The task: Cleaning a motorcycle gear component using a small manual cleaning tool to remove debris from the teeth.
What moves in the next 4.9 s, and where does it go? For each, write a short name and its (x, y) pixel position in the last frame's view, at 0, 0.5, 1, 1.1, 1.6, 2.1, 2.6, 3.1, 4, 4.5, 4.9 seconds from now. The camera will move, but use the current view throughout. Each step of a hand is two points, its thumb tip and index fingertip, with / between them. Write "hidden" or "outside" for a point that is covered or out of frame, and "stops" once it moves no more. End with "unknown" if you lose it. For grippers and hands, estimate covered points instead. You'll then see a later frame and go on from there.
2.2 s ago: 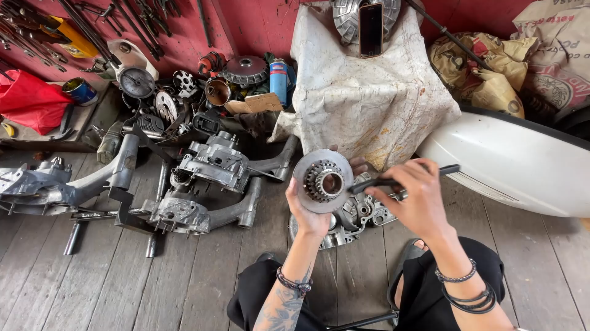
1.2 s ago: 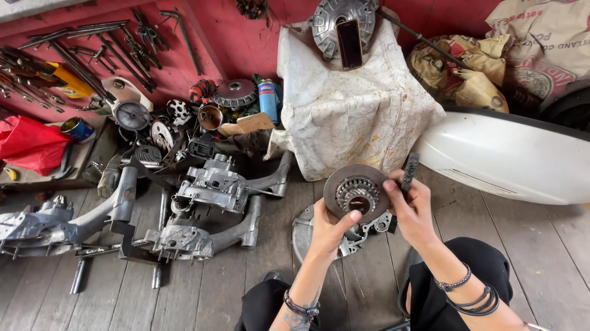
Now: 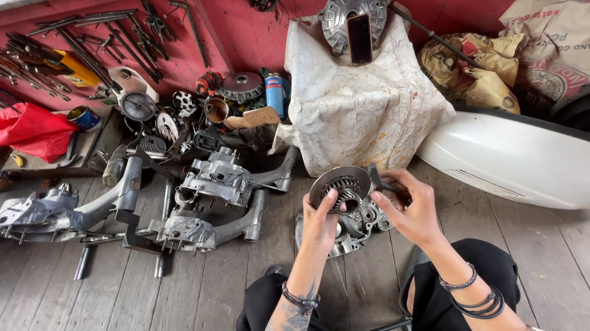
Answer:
round metal clutch gear: (341, 190) (350, 197) (358, 206) (352, 200) (343, 201) (359, 200) (380, 186) (381, 192) (390, 204) (387, 206) (377, 190)
small black cleaning brush: (385, 185) (398, 186) (390, 187) (404, 178) (400, 186) (407, 190) (425, 190) (434, 187) (443, 185) (436, 183) (420, 193)
left hand: (337, 190)/(328, 200) (328, 192)/(347, 188) (339, 188)/(362, 188) (335, 189)/(342, 190) (312, 177)/(326, 190) (309, 182)/(335, 177) (354, 203)/(356, 195) (351, 201)/(357, 202) (360, 213)/(363, 210) (361, 206)/(366, 206) (351, 207)/(354, 202)
right hand: (374, 193)/(376, 178) (382, 185)/(378, 182) (372, 195)/(378, 185) (383, 181)/(389, 177) (385, 192)/(379, 185) (386, 187)/(386, 206) (412, 174)/(412, 197) (410, 177)/(407, 199) (420, 178)/(422, 204) (413, 179)/(412, 202) (405, 183)/(394, 175)

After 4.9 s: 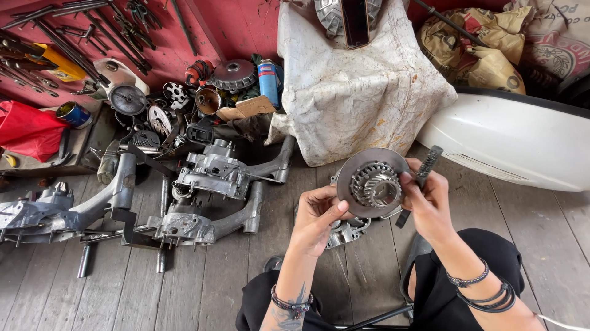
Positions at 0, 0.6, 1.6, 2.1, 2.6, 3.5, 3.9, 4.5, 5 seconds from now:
round metal clutch gear: (374, 183) (379, 197) (372, 191) (376, 201) (381, 218) (372, 201) (378, 195) (379, 201) (381, 204)
left hand: (348, 202)/(350, 196) (344, 197)/(351, 193) (347, 200)/(350, 194) (349, 207)/(353, 206) (355, 215)/(356, 218) (346, 198)/(350, 202) (351, 205)/(355, 202) (350, 211)/(352, 205) (355, 217)/(356, 211)
right hand: (403, 174)/(392, 166) (399, 176)/(384, 173) (398, 178)/(393, 191) (390, 178)/(390, 182) (385, 188)/(387, 199) (385, 179)/(381, 182) (396, 169)/(397, 188) (395, 175)/(398, 195) (397, 174)/(393, 190)

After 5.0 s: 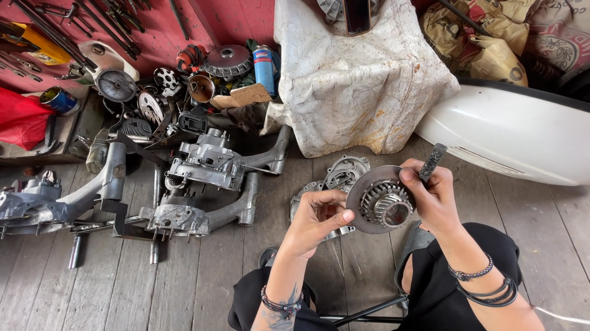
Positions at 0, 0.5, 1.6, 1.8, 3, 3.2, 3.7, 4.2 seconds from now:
round metal clutch gear: (383, 200) (379, 197) (379, 202) (378, 203) (374, 199) (368, 195) (364, 211) (341, 189)
small black cleaning brush: (428, 171) (425, 172) (422, 174) (421, 174) (422, 179) (415, 181) (401, 182) (392, 180)
left hand: (356, 213)/(356, 207) (352, 207)/(351, 202) (357, 216)/(356, 206) (356, 215)/(353, 206) (345, 194)/(345, 198) (339, 188)/(341, 192) (380, 228)/(368, 192) (361, 205)/(338, 177)
right hand: (400, 169)/(395, 186) (400, 169)/(395, 186) (396, 169)/(390, 189) (394, 171)/(389, 189) (397, 174)/(394, 190) (393, 175)/(392, 187) (370, 187)/(379, 208) (398, 175)/(384, 178)

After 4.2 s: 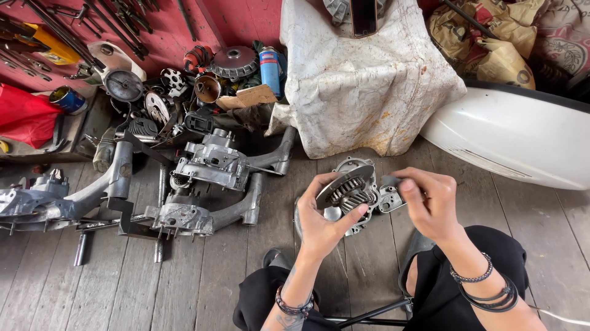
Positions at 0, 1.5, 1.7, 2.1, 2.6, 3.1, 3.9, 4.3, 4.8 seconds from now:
round metal clutch gear: (348, 189) (322, 174) (325, 173) (339, 175) (345, 183) (334, 178) (336, 184) (345, 191) (351, 190)
small black cleaning brush: (398, 181) (391, 193) (374, 202) (370, 198) (367, 211) (365, 222) (398, 174) stops
left hand: (368, 206)/(345, 178) (266, 189)/(305, 169) (272, 187)/(321, 149) (305, 216)/(325, 153) (318, 224)/(330, 158) (278, 211)/(317, 158) (299, 175)/(327, 172) (316, 187)/(322, 194) (329, 183)/(336, 185)
right hand: (405, 177)/(390, 179) (363, 196)/(372, 193) (365, 205)/(363, 193) (363, 197)/(359, 188) (355, 207)/(350, 205) (347, 213)/(344, 218) (391, 178)/(387, 170) (385, 173)/(385, 173) (379, 178)/(378, 176)

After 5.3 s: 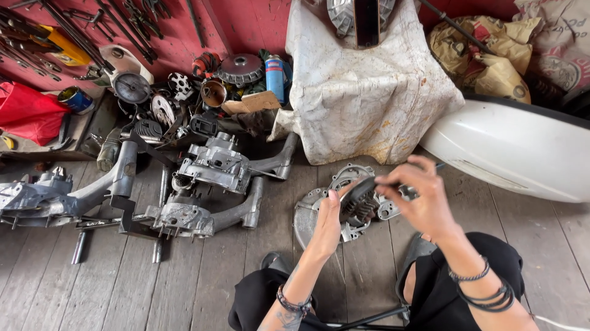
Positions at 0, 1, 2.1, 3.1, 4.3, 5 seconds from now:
round metal clutch gear: (359, 202) (341, 188) (341, 193) (316, 200) (348, 211) (347, 209)
small black cleaning brush: (392, 182) (392, 171) (368, 214) (370, 209) (373, 202) (374, 204)
left hand: (340, 183)/(365, 175) (311, 181)/(321, 195) (328, 179)/(355, 181) (291, 184)/(316, 163) (346, 193)/(361, 178) (341, 188)/(355, 177)
right hand: (378, 189)/(379, 185) (389, 173)/(391, 171) (343, 236)/(346, 217) (357, 207)/(362, 212) (362, 198)/(369, 206) (362, 199)/(368, 208)

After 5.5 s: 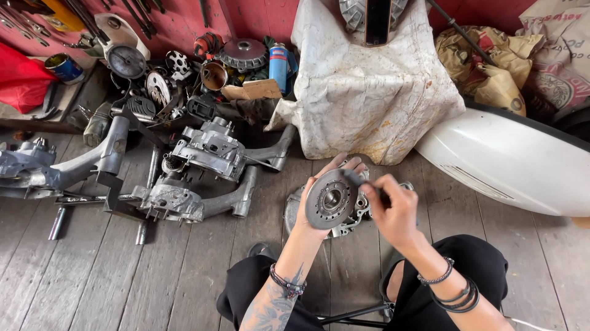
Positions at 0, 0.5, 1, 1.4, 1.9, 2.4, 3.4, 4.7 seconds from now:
round metal clutch gear: (332, 198) (320, 195) (307, 190) (315, 190) (320, 191) (322, 191) (333, 194) (328, 196)
small black cleaning brush: (374, 191) (362, 206) (360, 210) (358, 220) (354, 215) (349, 218) (356, 206) (374, 186)
left hand: (314, 178)/(344, 156) (296, 178)/(328, 151) (282, 173)/(307, 151) (291, 172)/(315, 152) (302, 170)/(326, 152) (304, 169)/(324, 154) (323, 172)/(339, 162) (307, 176)/(337, 154)
right hand: (366, 186)/(372, 195) (351, 202)/(357, 208) (350, 207)/(356, 212) (341, 213)/(347, 220) (343, 210)/(348, 217) (336, 213)/(343, 221) (343, 202)/(349, 210) (366, 181)/(372, 190)

